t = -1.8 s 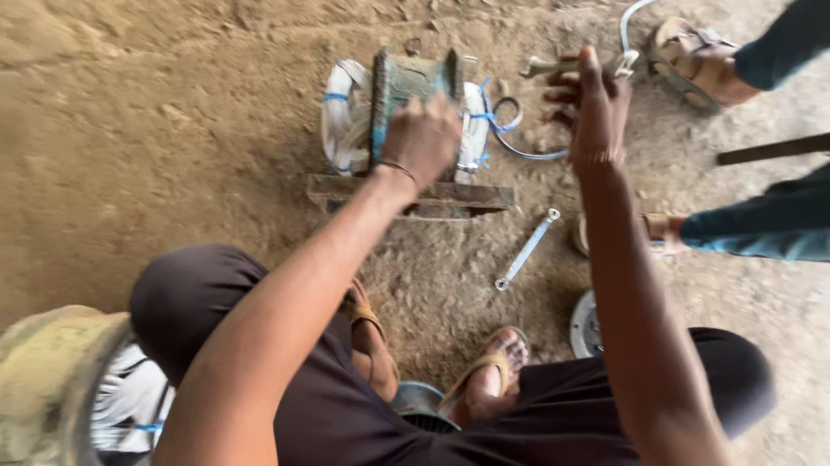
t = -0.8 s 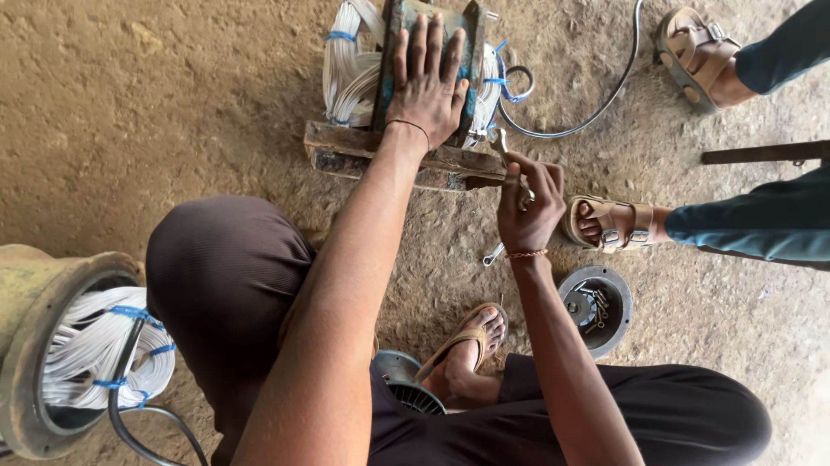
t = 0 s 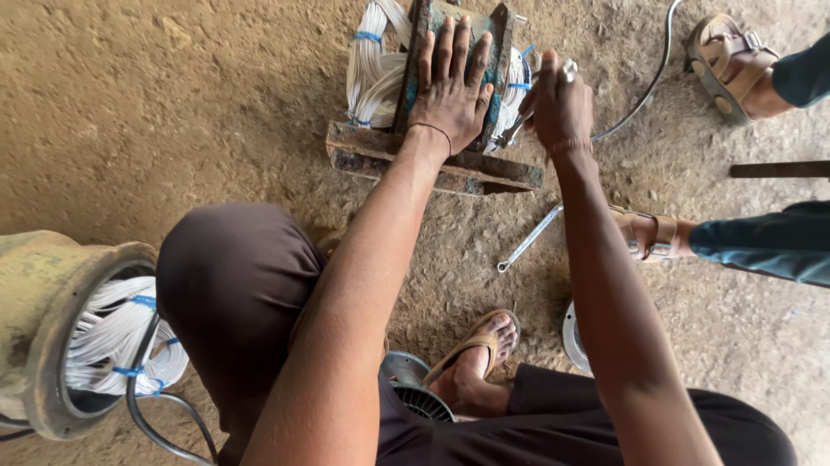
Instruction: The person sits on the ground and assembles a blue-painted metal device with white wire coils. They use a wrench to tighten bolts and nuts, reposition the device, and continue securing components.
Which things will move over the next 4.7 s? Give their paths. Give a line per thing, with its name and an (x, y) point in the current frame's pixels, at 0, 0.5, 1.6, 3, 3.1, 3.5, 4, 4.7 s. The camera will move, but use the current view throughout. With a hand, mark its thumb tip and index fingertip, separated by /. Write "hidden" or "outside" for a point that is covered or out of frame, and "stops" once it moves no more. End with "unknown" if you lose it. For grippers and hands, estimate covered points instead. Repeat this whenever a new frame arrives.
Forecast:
open-ended combination wrench: (534, 109) (610, 124) (524, 107) (522, 173) (529, 159) (530, 104) (628, 130) (518, 172)
right hand: (545, 53)/(526, 99) (613, 88)/(598, 104) (546, 23)/(539, 68) (518, 157)/(516, 159) (524, 140)/(520, 157) (543, 43)/(524, 94) (637, 83)/(620, 92) (517, 161)/(516, 170)

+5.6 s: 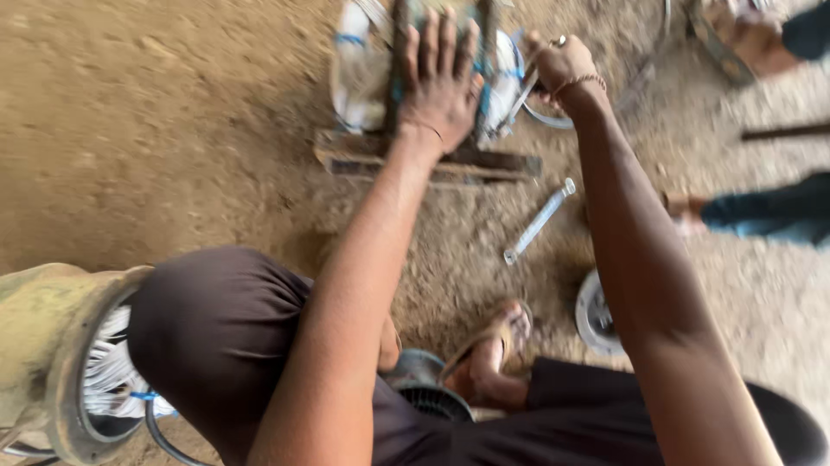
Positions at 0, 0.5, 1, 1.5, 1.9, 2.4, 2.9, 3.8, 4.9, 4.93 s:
blue motor housing with white coils: (432, 80) (433, 85) (432, 82) (431, 83) (428, 81) (427, 81) (427, 79) (464, 103) stops
open-ended combination wrench: (529, 88) (532, 114) (605, 78) (520, 164) (513, 165) (523, 149) (526, 106) (751, 178) (805, 247) (798, 245)
double-ended ring wrench: (539, 221) (539, 221) (539, 221) (539, 221) (539, 221) (539, 221) (539, 221) (550, 218) (551, 81) (565, 92)
left hand: (479, 75)/(470, 20) (477, 72)/(469, 20) (478, 72)/(471, 19) (479, 71)/(473, 18) (481, 70)/(472, 16) (480, 72)/(473, 19) (479, 76)/(471, 25) (544, 249)/(544, 234) (593, 97)/(575, 55) (599, 107)/(571, 52)
right hand: (538, 54)/(530, 79) (558, 61)/(545, 84) (606, 58)/(598, 68) (519, 161)/(519, 161) (510, 160)/(509, 158) (518, 140)/(522, 145) (533, 84)/(529, 86) (753, 170)/(738, 176) (824, 238)/(788, 239) (814, 235)/(778, 238)

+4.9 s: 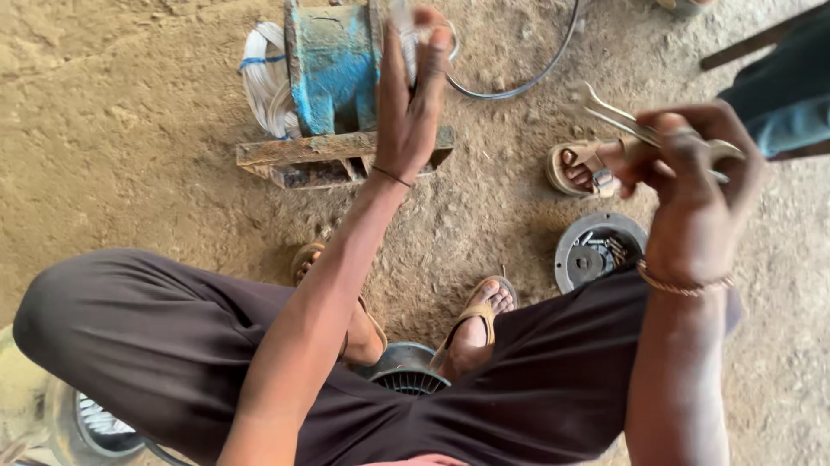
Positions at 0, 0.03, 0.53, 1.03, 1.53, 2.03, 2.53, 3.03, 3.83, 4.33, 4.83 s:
open-ended combination wrench: (651, 132) (642, 132) (607, 126) (451, 147) (417, 132) (420, 133) (416, 134) (523, 9) (482, 241) stops
double-ended ring wrench: (407, 45) (423, 53) (556, 162) (293, 83) (310, 74) (313, 76) (323, 75) (326, 54) (450, 257) (463, 275) (463, 275)
left hand: (441, 48)/(431, 18) (448, 55)/(425, 16) (562, 188)/(563, 162) (337, 43)/(336, 26) (348, 68)/(357, 69) (352, 71)/(361, 69) (353, 69)/(361, 64) (352, 64)/(359, 60) (449, 269)/(458, 261) (444, 255)/(448, 243) (456, 247)/(459, 237)
right hand: (672, 120)/(647, 131) (660, 119)/(637, 132) (572, 120)/(561, 148) (461, 138)/(468, 138) (429, 135)/(434, 137) (434, 132)/(438, 136) (427, 129)/(434, 134) outside (426, 73)/(422, 84) (411, 90)/(413, 104) (411, 90)/(408, 99)

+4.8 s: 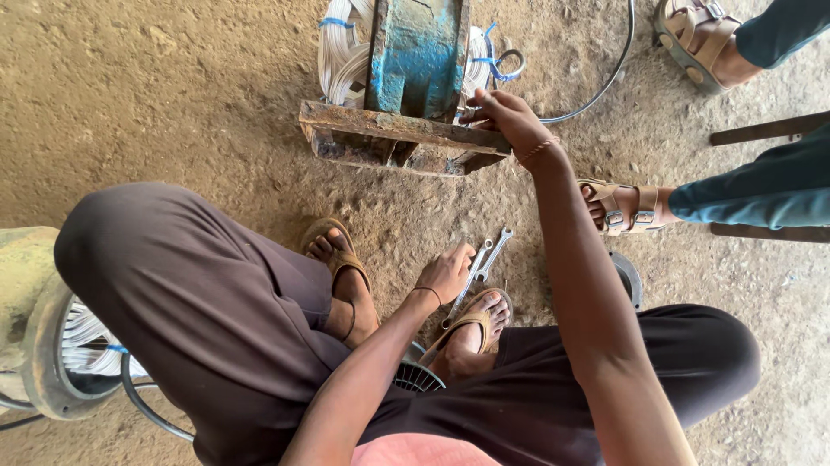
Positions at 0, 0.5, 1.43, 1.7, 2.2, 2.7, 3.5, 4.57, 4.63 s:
left hand: (469, 255)/(473, 246) (465, 260)/(470, 254) (459, 259)/(463, 256) (460, 258)/(463, 257) (456, 259)/(459, 257) (456, 260)/(459, 260) (427, 199)/(426, 198) (407, 75)/(379, 72) (409, 72)/(378, 65)
right hand: (473, 95)/(465, 103) (466, 99)/(460, 102) (468, 112)/(462, 107) (466, 109)/(459, 109) (468, 117)/(458, 105) (470, 94)/(459, 107) (492, 93)/(498, 91) outside/(497, 21) outside/(499, 17)

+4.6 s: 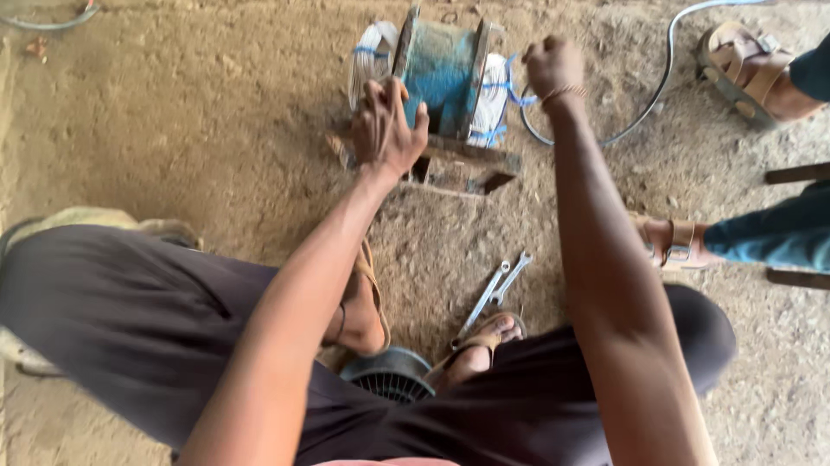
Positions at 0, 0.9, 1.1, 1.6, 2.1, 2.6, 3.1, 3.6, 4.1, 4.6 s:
blue motor housing with white coils: (436, 91) (451, 93) (456, 113) (436, 187) (422, 254) (424, 259) (414, 253) (430, 144) (427, 184) (434, 213)
left hand: (429, 96)/(403, 89) (415, 97)/(392, 83) (411, 130)/(394, 123) (350, 151)/(350, 164) (337, 232)/(352, 256) (359, 188)/(365, 208) (353, 197)/(356, 217) (341, 95)/(332, 144) (337, 165)/(345, 205) (346, 190)/(347, 220)

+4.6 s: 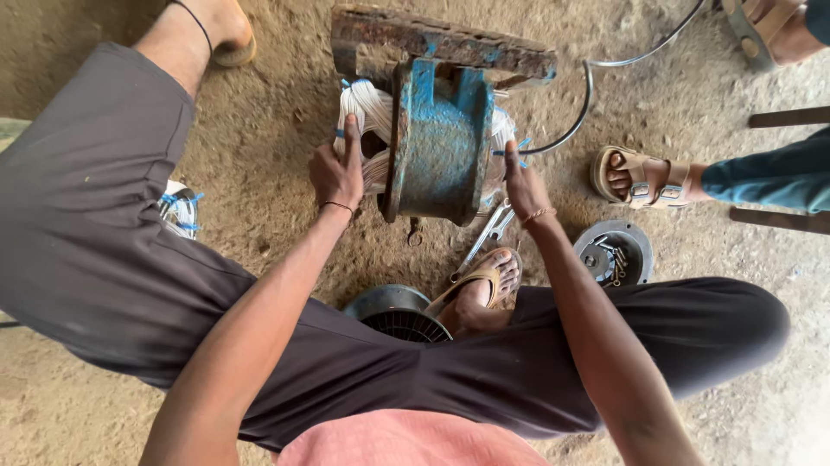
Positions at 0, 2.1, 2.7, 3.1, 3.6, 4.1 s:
left hand: (349, 108)/(345, 144) (462, 10)/(454, 11) (477, 21)/(467, 22) outside/(462, 5) (453, 1)/(441, 13) (446, 9)/(440, 13)
right hand: (509, 142)/(512, 182) (501, 140)/(503, 149) (504, 147)/(500, 140) (503, 146)/(501, 158) (513, 145)/(505, 148) (490, 138)/(487, 145)

